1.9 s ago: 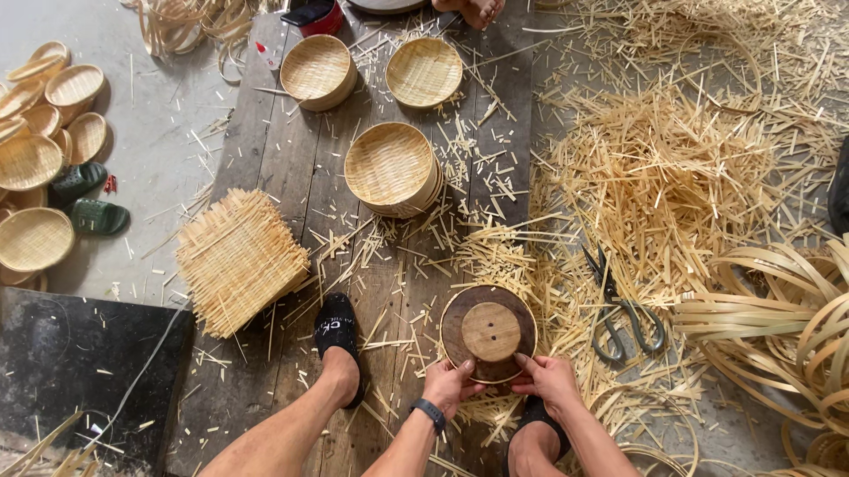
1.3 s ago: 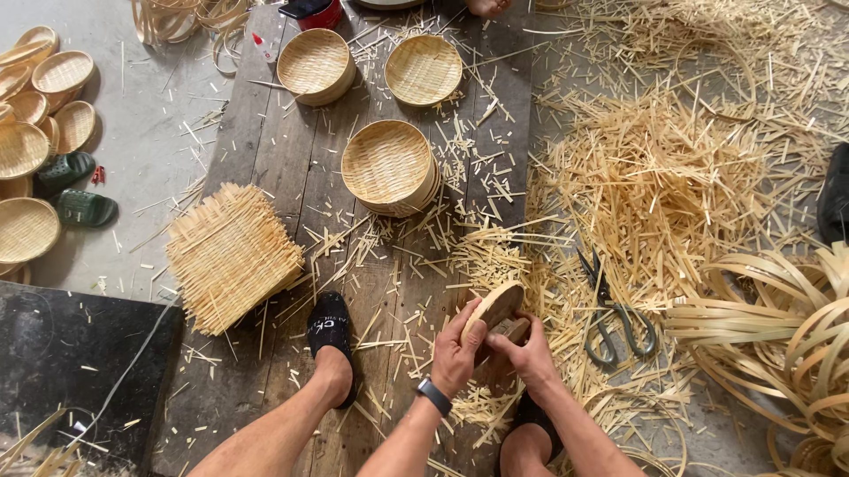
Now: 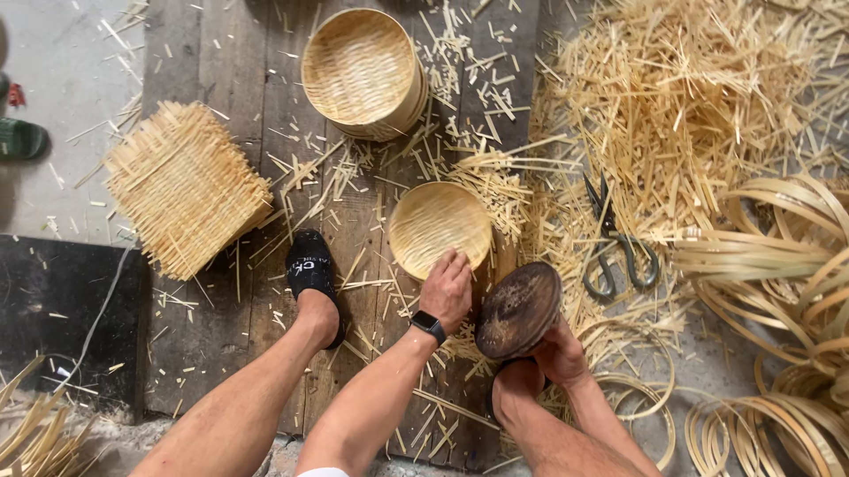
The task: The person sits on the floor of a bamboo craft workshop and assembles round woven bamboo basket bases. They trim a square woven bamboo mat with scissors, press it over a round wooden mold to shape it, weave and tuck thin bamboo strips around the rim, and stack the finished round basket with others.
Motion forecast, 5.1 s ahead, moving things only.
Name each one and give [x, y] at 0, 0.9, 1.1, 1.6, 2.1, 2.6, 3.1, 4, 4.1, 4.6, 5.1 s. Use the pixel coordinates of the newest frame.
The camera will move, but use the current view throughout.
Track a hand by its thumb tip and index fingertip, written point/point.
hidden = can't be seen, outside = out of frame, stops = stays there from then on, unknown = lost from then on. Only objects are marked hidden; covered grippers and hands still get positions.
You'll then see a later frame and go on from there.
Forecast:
round wooden mold: [519, 311] [523, 309] [502, 273] [500, 264] [463, 260] hidden hidden hidden hidden hidden hidden
round woven bamboo basket: [439, 231] [356, 57] [354, 69] stops
woven bamboo mat: [183, 188] [183, 188] [183, 188] [181, 178] [325, 188] [463, 269] [459, 269] [460, 274] stops
thin bamboo ring: hidden hidden hidden hidden hidden hidden hidden [607, 381] [607, 381] [651, 323] [534, 324]
left hand: [468, 272]/[467, 262] [368, 117]/[381, 110] [350, 149]/[332, 113] [233, 225]/[232, 222] [361, 254]/[359, 233] [419, 254]/[409, 249] [411, 256]/[403, 252] [438, 333]/[465, 292] [438, 335]/[464, 293] [568, 371]/[591, 358] [578, 322]/[584, 306]
right hand: [549, 321]/[529, 300] [556, 312]/[532, 302] [534, 286]/[516, 270] [531, 283]/[521, 283] [541, 268]/[524, 251] [505, 271]/[514, 264] [498, 275]/[512, 278] [608, 331]/[627, 328] [642, 366]/[671, 361] [705, 333]/[707, 330] [575, 313]/[579, 279]

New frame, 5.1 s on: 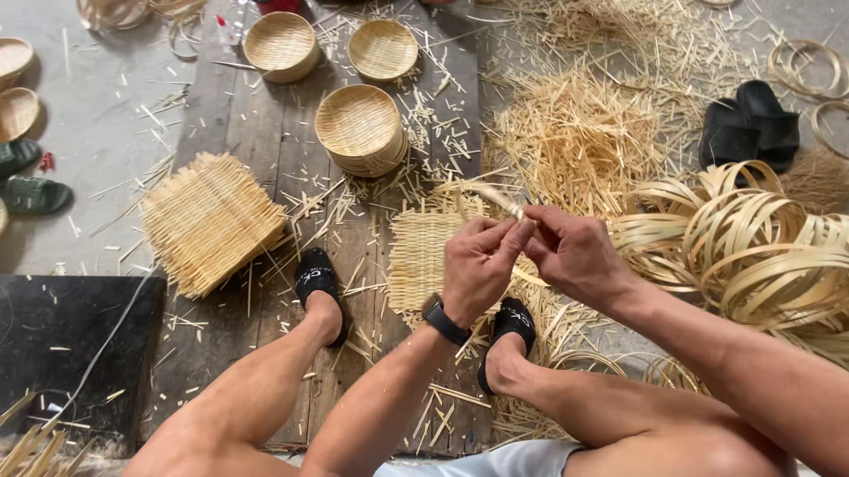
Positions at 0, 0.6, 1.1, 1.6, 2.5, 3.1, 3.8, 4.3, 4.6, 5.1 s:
thin bamboo ring: [497, 228] [494, 297] [503, 265] [468, 233] [458, 236] [445, 263] stops
left hand: [524, 229]/[527, 227] [451, 180]/[462, 237] [440, 182]/[460, 219] [411, 170]/[410, 201] [398, 183]/[392, 212] [400, 254]/[399, 252] [400, 263]/[395, 263] [407, 260]/[401, 257] [406, 261]/[400, 258] [422, 240]/[416, 228]
right hand: [524, 238]/[523, 221] [459, 250]/[465, 235] [470, 214]/[481, 196] [529, 172]/[513, 201] [520, 188]/[507, 216] [487, 258]/[491, 254] [484, 264]/[487, 255] [484, 263]/[489, 259] [484, 262]/[488, 258] [444, 283]/[458, 239]

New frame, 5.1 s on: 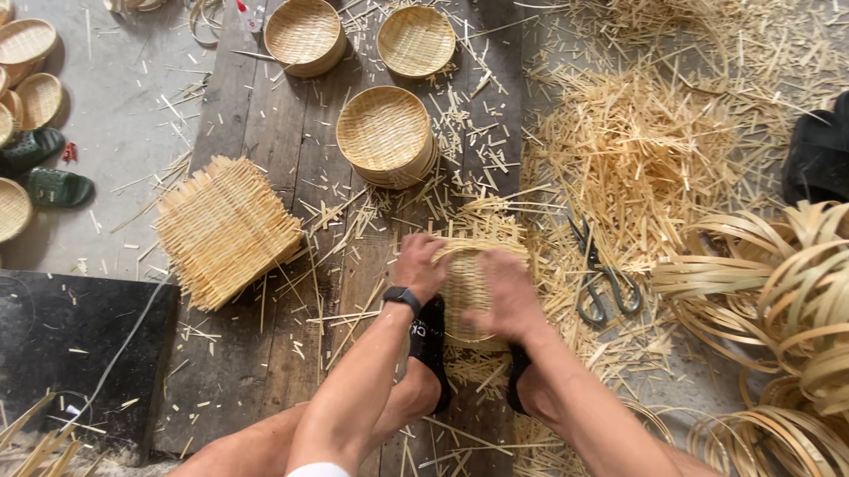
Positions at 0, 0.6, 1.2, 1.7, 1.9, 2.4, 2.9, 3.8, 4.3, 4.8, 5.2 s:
round wooden mold: hidden hidden hidden [482, 295] [482, 291] [478, 322] [480, 301] [485, 310] [485, 307] [481, 314] [479, 313]
woven bamboo mat: [468, 290] [484, 285] [473, 295] [496, 270] [508, 298] [485, 314] [486, 291] [492, 300] [493, 298] [488, 306] [486, 307]
large metal scissors: [597, 272] [597, 272] [597, 272] [597, 272] [597, 272] [588, 278] [582, 347] [546, 323] [551, 311] [532, 304] [536, 302]
left hand: [448, 259]/[442, 244] [468, 250]/[470, 249] [470, 250]/[467, 255] [487, 272]/[470, 260] [475, 314]/[479, 306] [485, 358]/[473, 302] [491, 326]/[485, 273] [499, 334]/[486, 277] [507, 336]/[492, 276] [498, 340]/[514, 293] [506, 340]/[487, 283]
right hand: [470, 313]/[488, 264] [448, 340]/[456, 288] [483, 256]/[479, 266] [667, 276]/[675, 280] [631, 311]/[632, 308] [588, 313]/[601, 298] [565, 353]/[579, 356] [549, 336]/[575, 343] [557, 327]/[582, 315] [561, 324]/[569, 313] [544, 325]/[570, 308]

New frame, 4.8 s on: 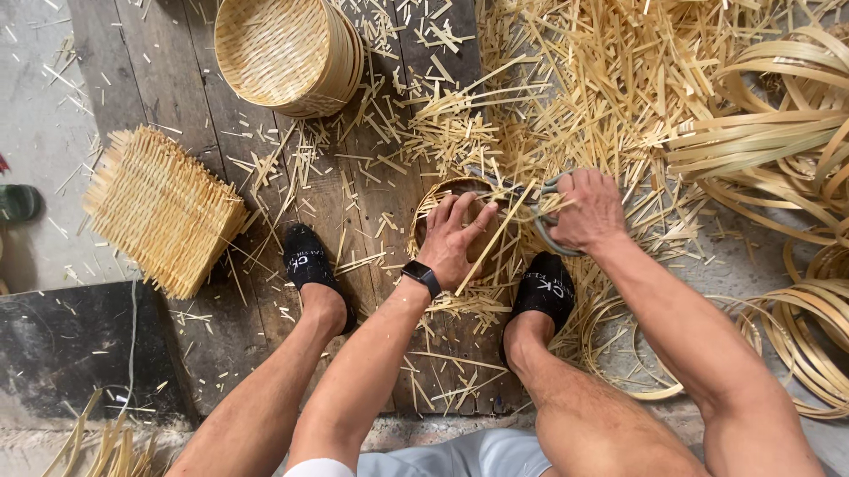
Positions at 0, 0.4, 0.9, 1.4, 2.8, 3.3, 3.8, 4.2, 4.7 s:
large metal scissors: [528, 199] [532, 197] [576, 192] [549, 225] [533, 199] [522, 198] [532, 200] stops
left hand: [489, 253]/[496, 199] [500, 249]/[464, 192] [486, 230]/[418, 167] [499, 247]/[438, 198] [489, 246]/[453, 194] [481, 260]/[466, 200] [474, 273]/[469, 203] [476, 266]/[474, 205] [488, 263]/[472, 201]
right hand: [566, 214]/[575, 200] [546, 220]/[574, 194] [575, 214]/[605, 191] [550, 244]/[575, 240] [546, 220]/[578, 199] [563, 200]/[569, 197] [569, 201]/[581, 205] [566, 193]/[581, 202] [558, 198]/[581, 194]

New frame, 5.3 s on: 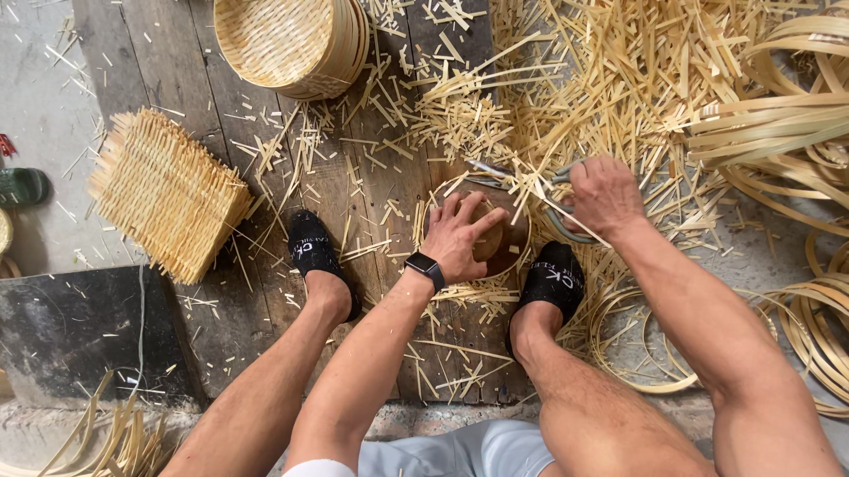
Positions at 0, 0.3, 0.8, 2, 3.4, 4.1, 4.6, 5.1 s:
round wooden mold: [479, 227] [479, 230] [478, 235] [479, 216] [490, 211] [580, 202] stops
woven bamboo mat: [478, 225] [478, 229] [478, 232] [480, 218] [473, 196] [417, 202] [416, 107] [272, 0]
large metal scissors: [539, 188] [579, 171] [622, 137] stops
left hand: [480, 269]/[505, 215] [476, 273]/[507, 220] [483, 177]/[472, 178] [436, 232]/[446, 240] [454, 223]/[448, 196] [443, 194]/[419, 179] [404, 175]/[417, 162] [301, 66]/[314, 55]
right hand: [570, 193]/[585, 185] [603, 182]/[623, 189] [519, 221]/[525, 220] [527, 231]/[521, 239] [472, 235]/[525, 180] [581, 216]/[615, 185] [586, 218]/[607, 187] [586, 222]/[610, 192]

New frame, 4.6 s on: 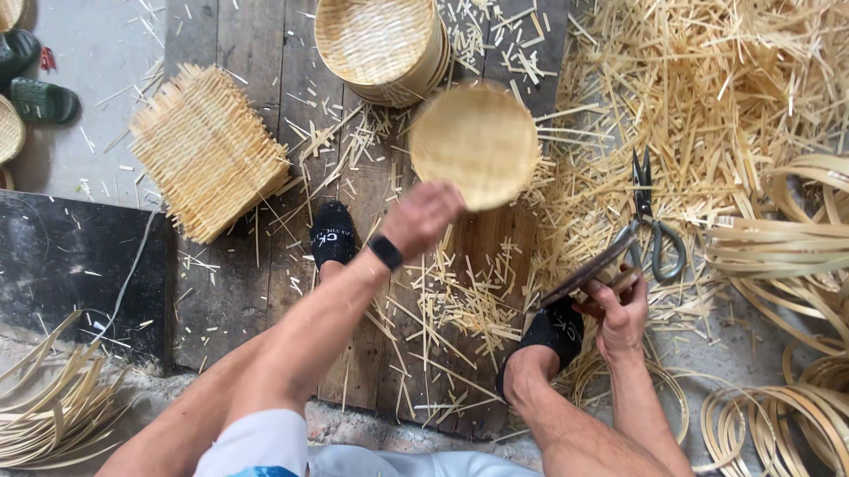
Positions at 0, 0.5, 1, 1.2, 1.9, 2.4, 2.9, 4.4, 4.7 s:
round wooden mold: [593, 269] [594, 271] [523, 247] [485, 235] [478, 230] [478, 230] [478, 230] hidden hidden
woven bamboo mat: [474, 147] [374, 20] [374, 16] [374, 16] [374, 16] [374, 16] [374, 16] hidden hidden
woven bamboo mat: [208, 151] [208, 151] [208, 151] [208, 151] [201, 140] [239, 169] [240, 164] [474, 242] [475, 241]
left hand: [442, 204]/[459, 195] [379, 82]/[394, 76] [475, 216]/[470, 211] [449, 217]/[448, 203] [246, 186]/[238, 171] [291, 204]/[289, 196] [292, 207]/[278, 196] [427, 236]/[412, 219] [457, 297]/[486, 255]
right hand: [600, 287]/[621, 262] [598, 290]/[622, 268] [566, 252]/[533, 241] [530, 244]/[513, 248] [532, 284]/[529, 279] [519, 284]/[520, 276] [519, 286]/[519, 276] [520, 261]/[530, 255] [518, 262]/[526, 255]

